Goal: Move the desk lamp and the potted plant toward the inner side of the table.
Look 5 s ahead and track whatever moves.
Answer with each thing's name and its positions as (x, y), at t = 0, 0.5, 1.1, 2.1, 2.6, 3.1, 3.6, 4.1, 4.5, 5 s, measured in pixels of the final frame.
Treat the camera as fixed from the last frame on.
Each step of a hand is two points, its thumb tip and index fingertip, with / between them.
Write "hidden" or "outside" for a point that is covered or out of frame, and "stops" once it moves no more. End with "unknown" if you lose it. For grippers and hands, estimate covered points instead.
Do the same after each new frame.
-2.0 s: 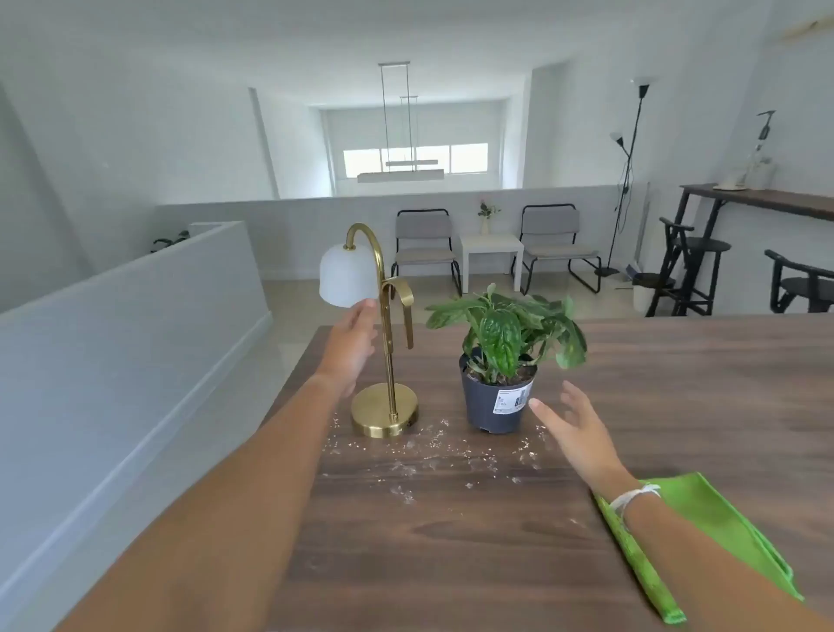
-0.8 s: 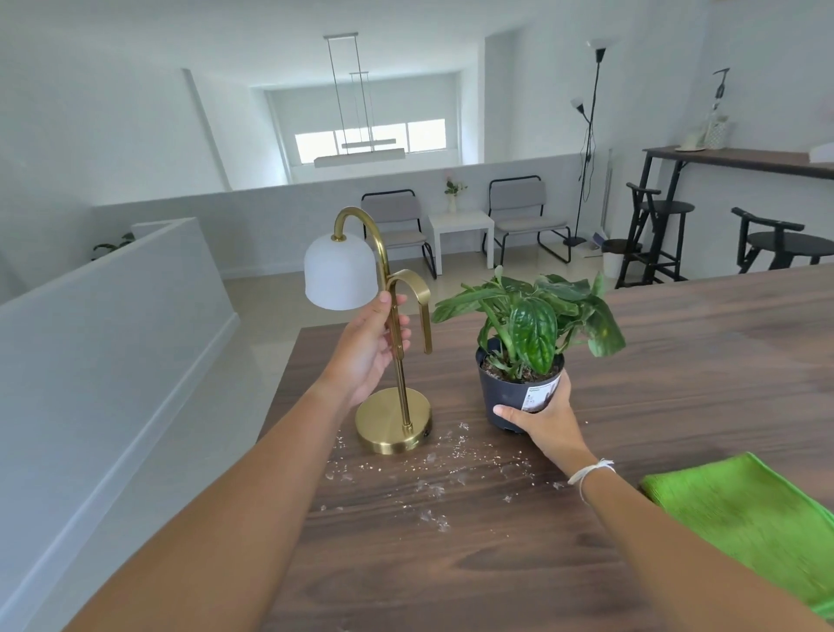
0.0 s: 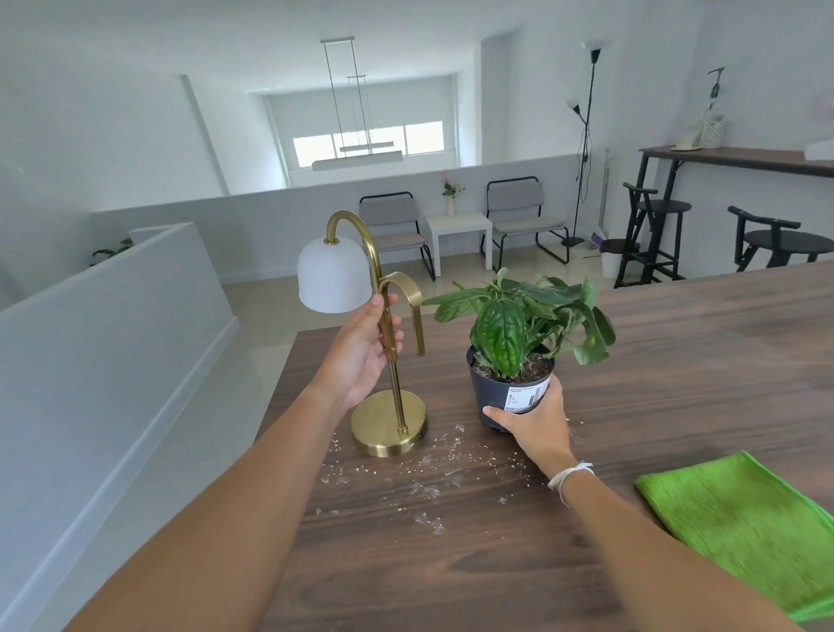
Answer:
brass desk lamp with white shade: (388, 330) (394, 333) (375, 315) (346, 280) stops
potted green plant: (513, 357) (527, 359) (506, 326) (437, 302) (431, 302) stops
left hand: (382, 297)/(402, 299) (389, 301)/(403, 297) (374, 273)/(389, 272) (339, 247)/(350, 246) (341, 252)/(352, 249) (342, 252)/(355, 249) (337, 260)/(342, 264) (335, 294)/(339, 298) (386, 353)/(391, 349) (452, 472)/(446, 454)
right hand: (484, 413)/(536, 375) (496, 412)/(552, 377) (475, 382)/(524, 348) (417, 343)/(457, 315) (409, 344)/(452, 315) (415, 348)/(453, 318) (424, 344)/(468, 316) (445, 356)/(490, 322) (497, 410)/(542, 371) (629, 500)/(658, 452)

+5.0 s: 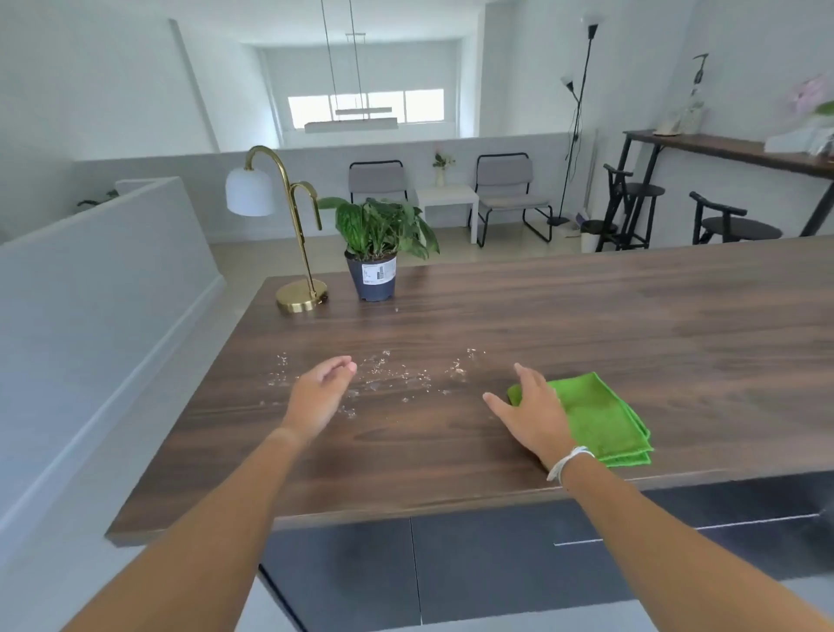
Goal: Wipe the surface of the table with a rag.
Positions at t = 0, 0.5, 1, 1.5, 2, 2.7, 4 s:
green rag: (590, 418) (583, 426) (563, 411) (533, 384) (500, 392) (459, 386) (390, 364)
left hand: (353, 366)/(354, 358) (322, 408)/(321, 395) (283, 416)/(282, 403) (277, 420)/(256, 404) (276, 422)/(255, 407) (277, 422)/(256, 405) (244, 392)/(241, 374)
right hand: (487, 393)/(519, 364) (531, 413)/(559, 390) (527, 384)/(522, 403) (478, 367)/(490, 345) (454, 406)/(445, 373) (408, 393)/(417, 367) (340, 359)/(345, 344)

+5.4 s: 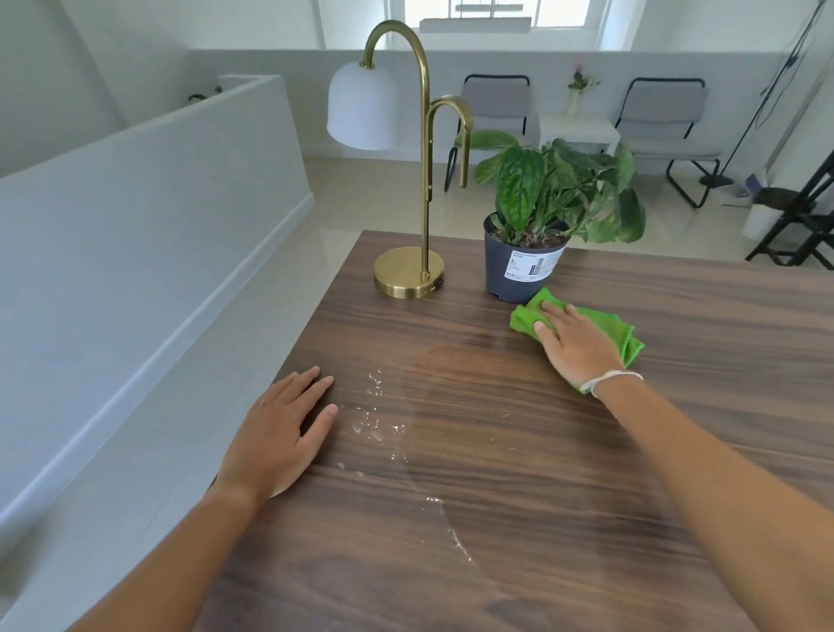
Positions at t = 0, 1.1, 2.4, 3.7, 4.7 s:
green rag: (577, 334) (486, 415) (599, 530) outside (388, 435)
left hand: (331, 409)/(331, 370) (287, 438)/(305, 408) (296, 471)/(313, 438) (403, 510)/(398, 468) (240, 485)/(255, 446)
right hand: (538, 323)/(538, 307) (448, 404)/(440, 376) (539, 503)/(542, 456) (777, 601)/(737, 530) (343, 428)/(349, 393)

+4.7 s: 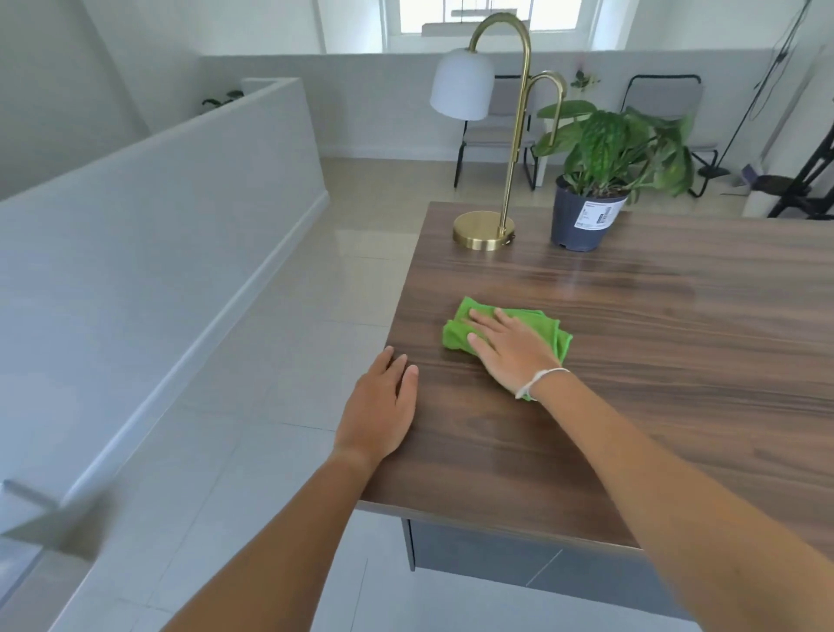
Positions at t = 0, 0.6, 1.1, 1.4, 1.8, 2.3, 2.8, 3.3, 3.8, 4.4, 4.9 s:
green rag: (508, 339) (521, 325) (538, 351) (440, 320) (461, 370) (467, 350) (440, 412) (499, 459) (661, 452) (662, 450) outside
left hand: (410, 368)/(404, 350) (395, 360)/(402, 357) (385, 357)/(385, 394) (374, 352)/(386, 388) (380, 334)/(390, 346) (506, 345)/(475, 311) (485, 402)/(447, 357) (550, 445)/(490, 389) (672, 412)/(630, 381) (491, 401)/(471, 371) (581, 407)/(549, 366)
right hand: (471, 336)/(464, 315) (484, 320)/(479, 301) (503, 348)/(491, 326) (404, 322)/(399, 306) (470, 329)/(464, 306) (591, 368)/(587, 336) (591, 371)/(588, 340) (610, 370)/(599, 344) (776, 369)/(755, 344) (571, 440)/(572, 384) (795, 446)/(792, 390)

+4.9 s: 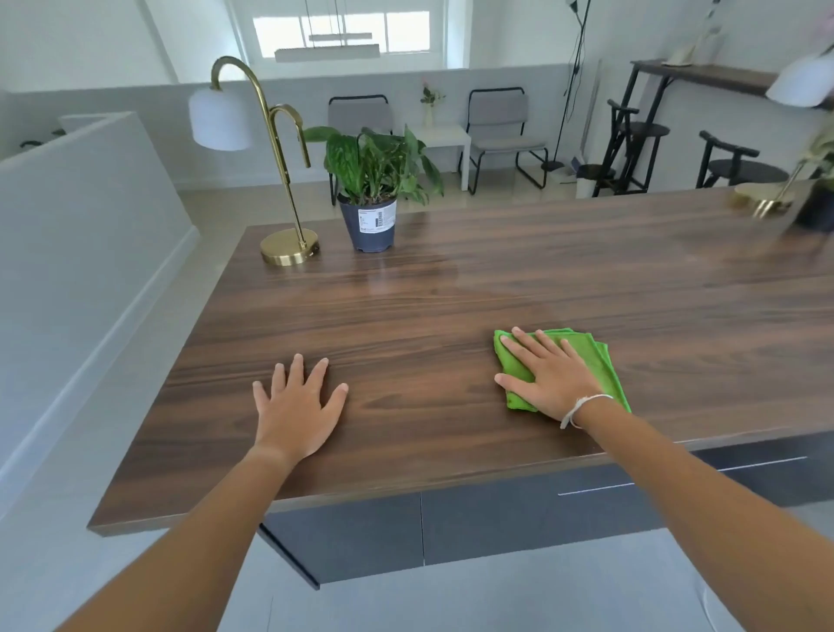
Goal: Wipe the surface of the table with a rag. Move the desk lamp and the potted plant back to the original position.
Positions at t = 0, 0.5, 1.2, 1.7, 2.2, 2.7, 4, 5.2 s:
brass desk lamp with white shade: (280, 166) (280, 166) (280, 166) (280, 166) (282, 157) (283, 157) (305, 164) (305, 209)
potted green plant: (370, 190) (370, 190) (370, 190) (370, 190) (374, 190) (375, 190) (415, 206) (441, 239)
green rag: (560, 373) (574, 355) stops
left hand: (342, 384)/(324, 356) (338, 357)/(317, 334) (284, 240)/(274, 232) (276, 163)/(288, 166) (277, 152)/(297, 155) (276, 152)/(293, 161) (299, 157)/(320, 173) (300, 201)/(326, 217)
right hand: (496, 375)/(502, 333) (496, 322)/(501, 296) (379, 237)/(407, 215) (346, 218)/(393, 192) (346, 223)/(403, 199) (350, 223)/(402, 198) (389, 245)/(447, 210) (412, 284)/(474, 243)

